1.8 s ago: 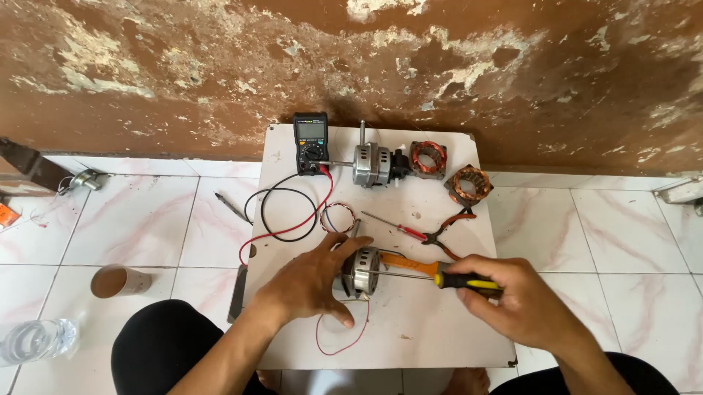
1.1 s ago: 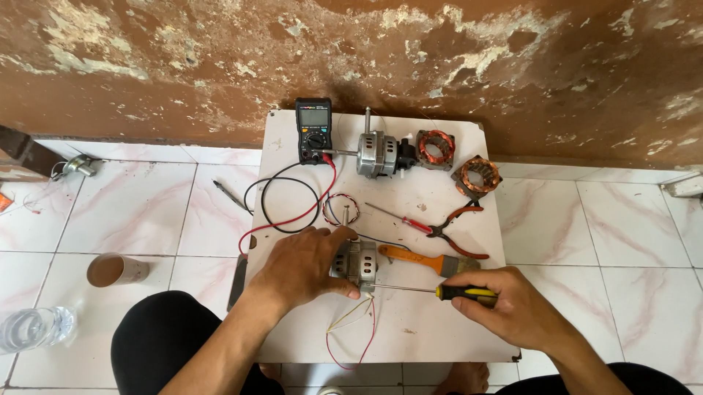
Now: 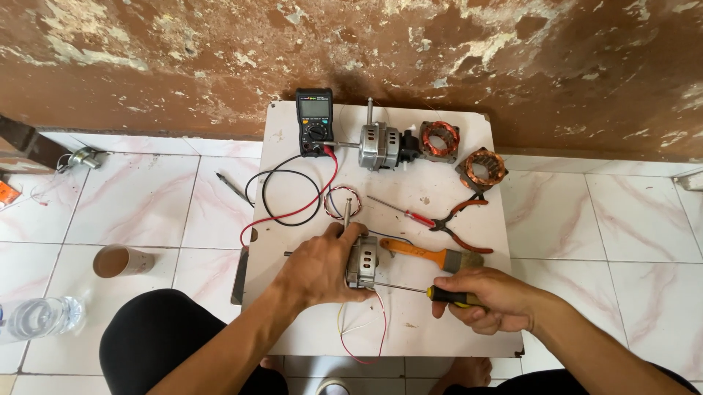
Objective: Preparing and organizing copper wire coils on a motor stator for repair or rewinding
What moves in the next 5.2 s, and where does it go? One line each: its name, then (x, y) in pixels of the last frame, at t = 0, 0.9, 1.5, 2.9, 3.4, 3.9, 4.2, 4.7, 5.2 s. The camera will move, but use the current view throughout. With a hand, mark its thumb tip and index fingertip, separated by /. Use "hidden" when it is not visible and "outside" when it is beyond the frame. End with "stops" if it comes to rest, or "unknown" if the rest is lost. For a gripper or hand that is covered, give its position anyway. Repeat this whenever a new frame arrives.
silver fan motor with wire leads: (361, 262) (366, 261) (371, 263) (344, 204) (328, 204) (335, 205) (337, 205) (333, 208) (319, 204)
yellow and black screwdriver: (442, 295) (453, 293) (454, 291) (432, 277) (451, 292) stops
small loop of twisted red, white and black wire: (343, 202) (343, 202) (343, 202) (343, 202) (358, 198) (396, 188) (377, 205) stops
stator with reddish copper windings: (439, 140) (439, 140) (439, 140) (439, 140) (439, 140) (439, 140) (439, 140) (439, 132) (457, 127)
left hand: (363, 296)/(358, 230) (364, 297)/(363, 232) (368, 305)/(367, 229) (322, 236)/(347, 174) (304, 228)/(331, 178) (308, 232)/(340, 185) (312, 231)/(347, 181) (322, 247)/(344, 175) (341, 217)/(352, 168)
right hand: (439, 277)/(440, 315) (435, 305)/(434, 284) (452, 293)/(445, 282) (435, 294)/(434, 280) (378, 206)/(369, 207) (411, 203)/(415, 202) (392, 219)/(394, 220) (422, 151)/(450, 107) (459, 150)/(471, 106)

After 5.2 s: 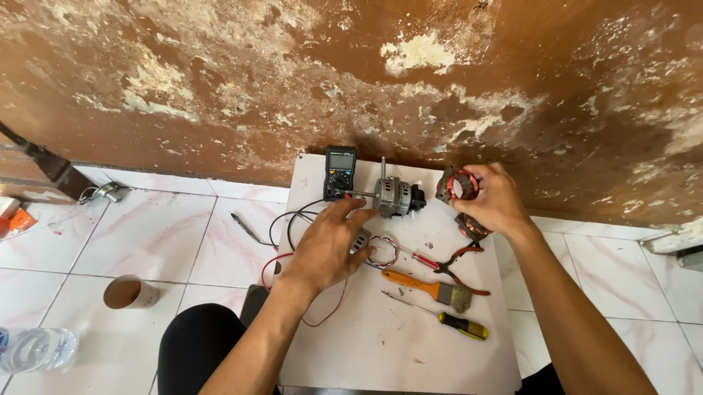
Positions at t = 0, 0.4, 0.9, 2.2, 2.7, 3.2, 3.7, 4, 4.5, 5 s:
stator with reddish copper windings: (458, 187) (409, 255) (389, 254) (393, 268) (395, 274) (394, 276) (393, 256) (394, 248) stops
left hand: (365, 252)/(377, 212) (413, 247)/(405, 216) (363, 224)/(391, 234) (380, 234)/(400, 252) (384, 236)/(406, 262) (386, 237)/(404, 263) (378, 238)/(384, 231) (392, 255)/(380, 218) (390, 256)/(377, 221) (378, 253)/(377, 220)
right hand: (459, 206)/(469, 172) (413, 266)/(409, 242) (428, 272)/(424, 248) (414, 278)/(416, 276) (406, 284)/(410, 281) (408, 283)/(411, 279) (414, 277)/(416, 269) (415, 275)/(410, 273) (413, 284)/(416, 281) (406, 291)/(412, 287)

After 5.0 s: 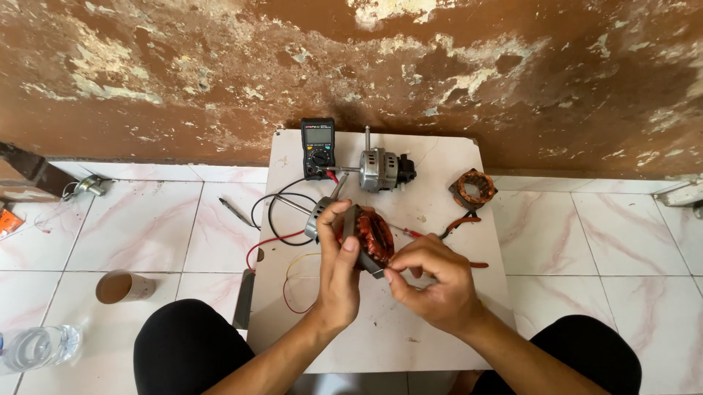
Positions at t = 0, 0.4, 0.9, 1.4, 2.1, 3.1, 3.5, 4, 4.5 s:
stator with reddish copper windings: (368, 238) (368, 243) (365, 245) (342, 235) (322, 222) (357, 248) (364, 255) (341, 244) (323, 238)
left hand: (352, 240)/(351, 203) (344, 242)/(354, 208) (325, 227)/(350, 199) (296, 210)/(329, 191) (270, 199)/(304, 185) (331, 234)/(348, 205) (353, 251)/(362, 217) (299, 218)/(332, 197) (273, 208)/(316, 193)
right hand: (388, 278)/(393, 274) (377, 281)/(383, 279) (371, 293)/(377, 284) (371, 329)/(375, 325) (362, 382)/(400, 360) (361, 326)/(353, 310) (379, 303)/(368, 310) (360, 366)/(356, 366) (354, 394)/(360, 394)

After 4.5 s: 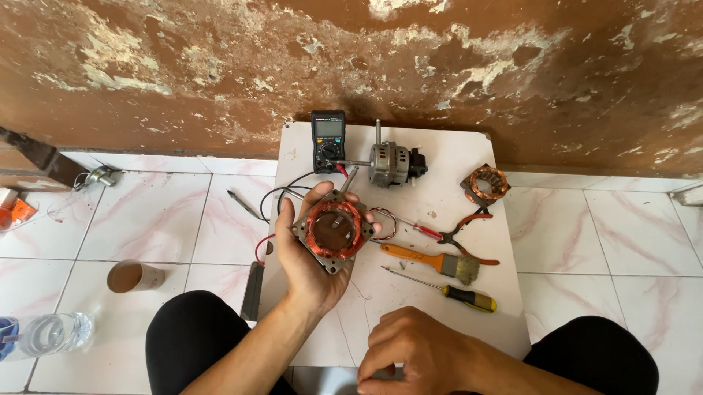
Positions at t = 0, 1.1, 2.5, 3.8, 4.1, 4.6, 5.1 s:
stator with reddish copper windings: (333, 230) (344, 244) (365, 256) (355, 238) (299, 212) (330, 228) (370, 254)
left hand: (283, 199)/(326, 185) (299, 206)/(348, 197) (339, 216)/(378, 211) (324, 208)/(352, 196) (255, 185)/(289, 173) (290, 195)/(327, 186) (335, 230)/(366, 212)
right hand: (364, 387)/(370, 387) (368, 386)/(372, 380) (392, 307)/(390, 294) (397, 366)/(401, 366) (500, 373)/(503, 368) (498, 204)/(511, 197) (369, 310)/(372, 312)

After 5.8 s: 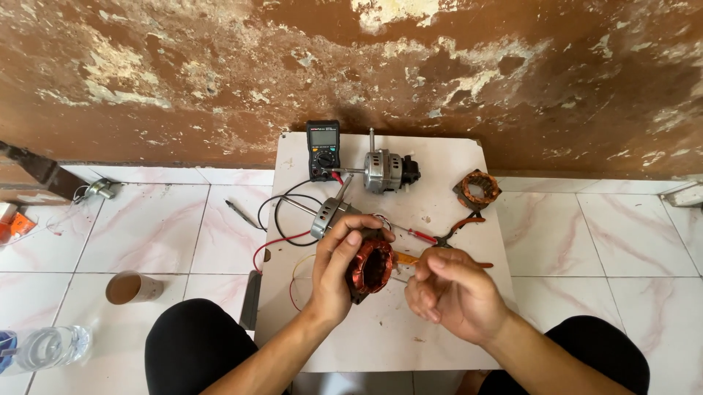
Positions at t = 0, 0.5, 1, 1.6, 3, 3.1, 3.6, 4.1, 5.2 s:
stator with reddish copper windings: (370, 267) (377, 273) (358, 252) (363, 257) (378, 271) (377, 271) (379, 275) (364, 265) (364, 266)
left hand: (354, 236)/(379, 226) (384, 251)/(390, 234) (355, 228)/(355, 209) (345, 228)/(364, 216) (369, 231)/(391, 229) (364, 229)/(387, 229) (373, 233)/(391, 235) (379, 230)/(378, 228) (379, 227)/(381, 229)
right hand: (431, 264)/(424, 282) (487, 223)/(464, 207) (417, 380)/(405, 376) (398, 297)/(391, 299) (399, 290)/(396, 287) (395, 293)/(391, 287) (400, 277)/(398, 278) (416, 293)/(437, 291) (433, 272)/(465, 280)

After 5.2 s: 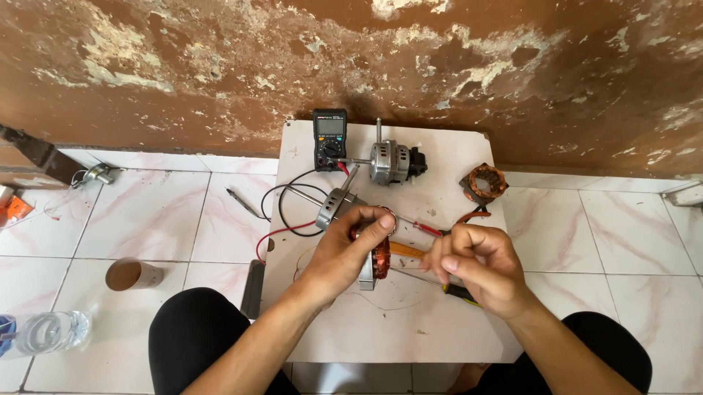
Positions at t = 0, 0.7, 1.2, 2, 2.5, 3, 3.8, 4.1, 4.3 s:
stator with reddish copper windings: (372, 255) (350, 245) (335, 232) (333, 196) (347, 190) (367, 206) (376, 218) (371, 221) (359, 222)
left hand: (389, 215)/(389, 217) (369, 212)/(371, 207) (345, 208)/(347, 191) (279, 159)/(332, 163) (339, 170)/(340, 174) (345, 187)/(362, 163) (370, 223)/(374, 176) (364, 224)/(372, 178) (355, 216)/(361, 180)
right hand: (444, 262)/(476, 271) (493, 244)/(516, 248) (595, 163)/(607, 190) (534, 153)/(500, 187) (502, 165)/(480, 215) (462, 192)/(451, 226) (459, 201)/(440, 230) (509, 184)/(496, 155) (611, 189)/(591, 121)

